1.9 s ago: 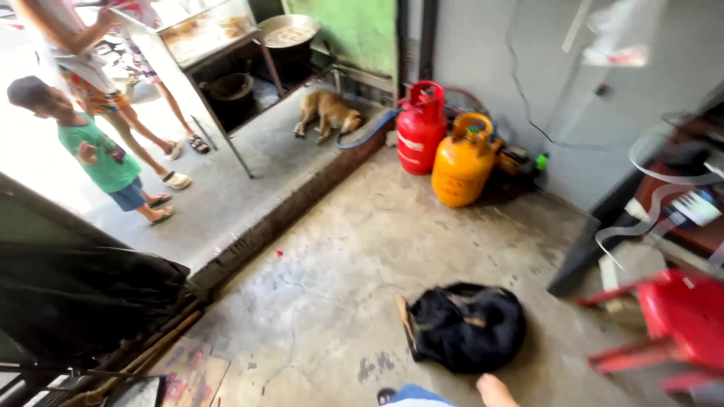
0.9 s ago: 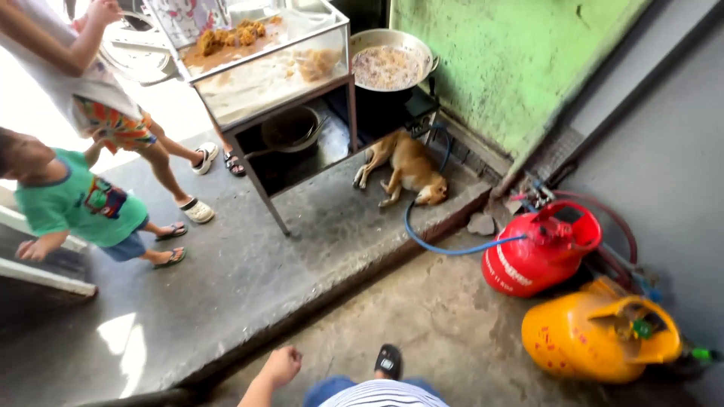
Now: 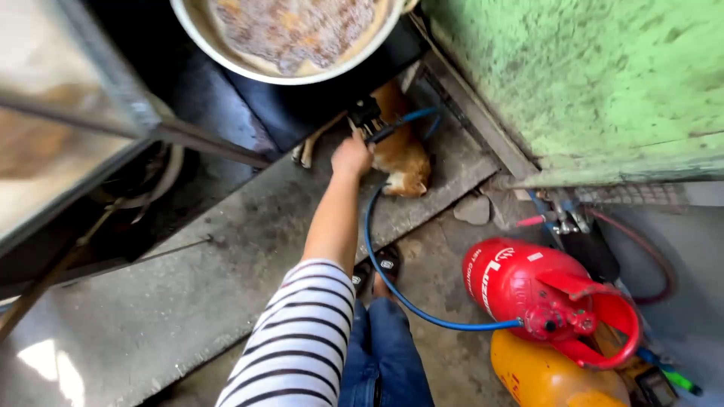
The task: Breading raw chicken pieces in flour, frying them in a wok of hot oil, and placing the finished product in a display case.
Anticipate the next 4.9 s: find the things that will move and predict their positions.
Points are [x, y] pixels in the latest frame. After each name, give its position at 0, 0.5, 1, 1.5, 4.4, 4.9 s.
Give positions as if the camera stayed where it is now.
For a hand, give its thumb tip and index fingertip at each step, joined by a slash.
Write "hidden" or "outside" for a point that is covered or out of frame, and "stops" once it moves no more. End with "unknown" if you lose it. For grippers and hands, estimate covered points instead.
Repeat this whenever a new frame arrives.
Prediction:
wire spider strainer with wooden handle: [96, 226] [96, 226] [79, 291] [147, 281] [258, 30] [267, 26]
left hand: [373, 146]/[359, 136] [331, 187]/[323, 179] [49, 309]/[60, 284] [145, 267]/[137, 242] [266, 113]/[253, 99] [277, 126]/[263, 104]
right hand: [442, 384]/[444, 378] [412, 148]/[414, 134] [404, 126]/[402, 117] [397, 132]/[386, 117] unknown

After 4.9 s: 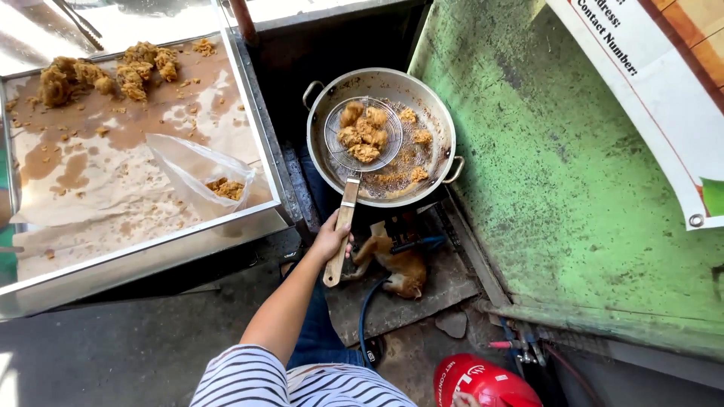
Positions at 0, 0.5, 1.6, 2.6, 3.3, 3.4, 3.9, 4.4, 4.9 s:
wire spider strainer with wooden handle: [358, 161] [365, 156] [389, 152] [396, 140] [380, 124] [382, 120] [382, 119] [390, 124] [395, 129]
metal tongs: [3, 249] [3, 249] [3, 249] [277, 51] [372, 129] [376, 143] [363, 136] [368, 131] [354, 99]
fried chicken piece: hidden hidden hidden hidden [370, 53] [369, 53] [361, 52] [367, 60] [372, 73]
round fried chicken piece: hidden hidden hidden [402, 80] [404, 51] [402, 52] [393, 48] [400, 54] [406, 54]
left hand: [350, 224]/[342, 206] [357, 220]/[349, 201] outside [220, 41]/[242, 12] [367, 119]/[368, 112] [363, 118]/[365, 121] [342, 116]/[341, 118] [355, 108]/[348, 118] [343, 84]/[334, 79]

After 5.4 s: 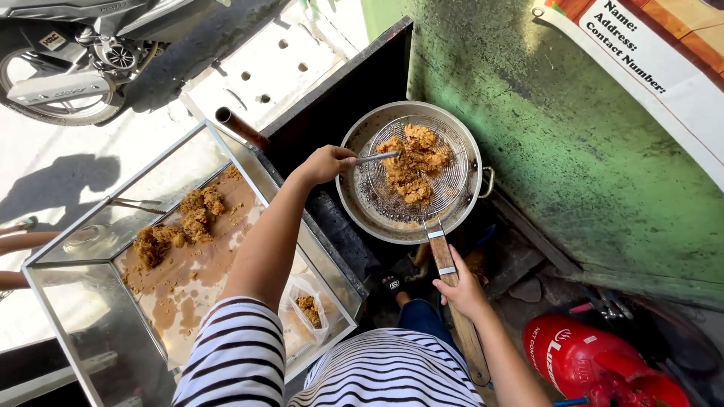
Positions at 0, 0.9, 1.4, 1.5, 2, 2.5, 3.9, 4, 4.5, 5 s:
wire spider strainer with wooden handle: [425, 206] [421, 189] [417, 183] [414, 184] [401, 191] [405, 186] [408, 190] [409, 188] stops
metal tongs: [373, 157] [363, 153] [133, 222] [136, 223] [342, 139] [279, 131] [361, 166] [354, 162] [183, 183] [236, 171]
round fried chicken piece: [420, 137] [418, 127] [416, 123] [412, 124] [397, 130] [327, 111] [235, 178] stops
fried chicken piece: hidden hidden hidden hidden hidden hidden [383, 168] [380, 162] [221, 154] [204, 182]
long fried chicken piece: hidden hidden [413, 148] [409, 149] [396, 151] [397, 142] [401, 145] [405, 143] [415, 157] [410, 156]
fried chicken piece: hidden [412, 180] [408, 174] [405, 175] [392, 179] [395, 176] [398, 183] stops
left hand: [356, 156]/[357, 158] [353, 159]/[351, 164] [136, 231]/[139, 242] [134, 245]/[141, 237] [351, 154]/[344, 144] [267, 145]/[274, 144] [351, 173]/[348, 171] [348, 169]/[340, 165] [168, 195]/[174, 202] [238, 174]/[228, 160]
right hand: [433, 282]/[447, 244] [433, 265]/[443, 238] [430, 252]/[438, 228] [428, 252]/[437, 228] [419, 266]/[432, 234] [424, 266]/[436, 233] [425, 273]/[436, 238] [426, 272]/[437, 237] stops

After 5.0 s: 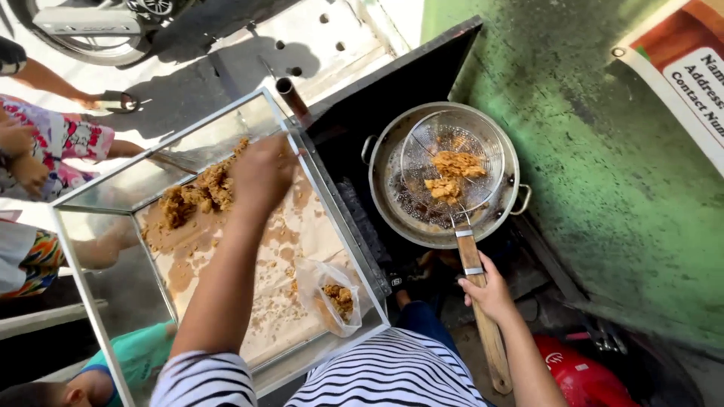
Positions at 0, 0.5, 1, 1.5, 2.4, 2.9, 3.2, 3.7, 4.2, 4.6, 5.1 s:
wire spider strainer with wooden handle: [458, 201] [452, 202] [462, 193] [448, 185] [461, 194] [473, 168] [488, 166] [479, 177] [467, 206] [458, 190] [437, 192]
metal tongs: [296, 153] [420, 150] [204, 317] [189, 272] [263, 248] [230, 348] [232, 340] [213, 309] [218, 299] [219, 303] [216, 309]
long fried chicken piece: [458, 164] [441, 138] [219, 298] [214, 331] stops
fried chicken piece: [443, 189] [432, 190] [449, 185] [436, 178] [297, 239] [267, 324] stops
left hand: [295, 155]/[288, 139] [416, 160]/[409, 157] [187, 332]/[191, 337] [184, 290]/[173, 278] [240, 264]/[245, 259] [237, 351]/[228, 336] [232, 351]/[221, 350] [207, 318]/[199, 312] [214, 312]/[205, 302] [216, 317]/[206, 308] [212, 326]/[201, 316]
right hand: [461, 282]/[478, 251] [457, 284]/[471, 250] [474, 269]/[478, 244] [466, 264]/[471, 241] [470, 266]/[483, 239] [484, 237]/[490, 223] [496, 234]/[506, 213] [514, 227]/[519, 202] [473, 253]/[489, 234] [469, 233]/[478, 212] [444, 236]/[448, 219]

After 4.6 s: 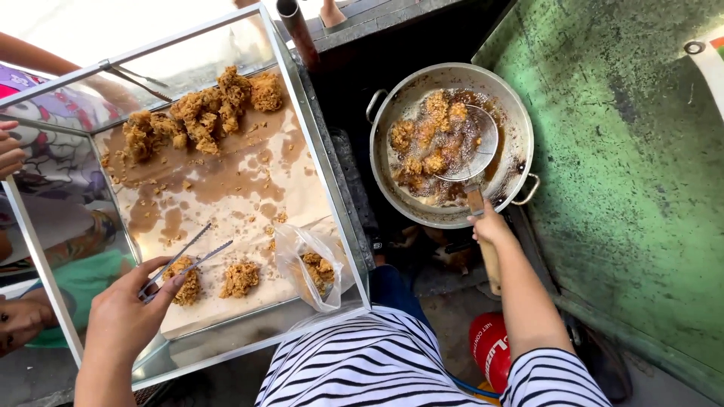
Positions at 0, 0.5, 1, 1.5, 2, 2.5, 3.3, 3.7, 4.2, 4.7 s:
wire spider strainer with wooden handle: [467, 170] [444, 168] [467, 178] [466, 191] [460, 188] [465, 200] [462, 203] [461, 203] [453, 208] [462, 205]
metal tongs: [188, 260] [184, 266] [185, 260] [194, 241] [418, 158] [463, 132] [488, 151] [452, 127] [451, 120] [429, 137]
left hand: [183, 276]/[172, 263] [176, 286]/[166, 271] [179, 277]/[168, 264] [189, 264]/[178, 241] [392, 171]/[405, 151] [453, 142]/[460, 138] [484, 156]/[462, 157] [455, 130]/[438, 116] [450, 122]/[445, 110] [428, 142]/[421, 124]
right hand: [470, 218]/[483, 197] [442, 217]/[449, 199] [453, 237]/[465, 234] [460, 260]/[469, 254] [459, 269]/[467, 259] [463, 284]/[469, 273] [464, 285]/[471, 272] [463, 287]/[469, 274] [464, 298]/[471, 283] [463, 292]/[469, 276]

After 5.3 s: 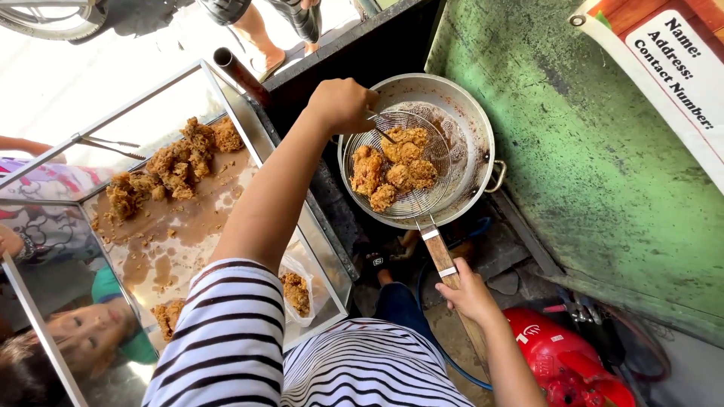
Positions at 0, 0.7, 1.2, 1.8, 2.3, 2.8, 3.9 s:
wire spider strainer with wooden handle: [414, 203] [407, 205] [424, 192] [421, 186] [418, 185] [437, 169] [421, 189]
metal tongs: [382, 128] [381, 132] [379, 137] [372, 138] [377, 138] [211, 194] [300, 192]
large fried chicken piece: [405, 142] [397, 143] [395, 126] [388, 128] [394, 124] [242, 155] hidden
left hand: [375, 124]/[370, 111] [381, 135]/[375, 127] [368, 135]/[356, 138] [367, 144]/[351, 143] [369, 146]/[355, 144] [214, 205]/[204, 199] [298, 208]/[287, 186]
right hand: [440, 290]/[447, 273] [439, 289]/[444, 271] [440, 276]/[445, 260] [441, 270]/[447, 255] [442, 268]/[448, 252] [456, 249]/[466, 238] [441, 271]/[448, 257]

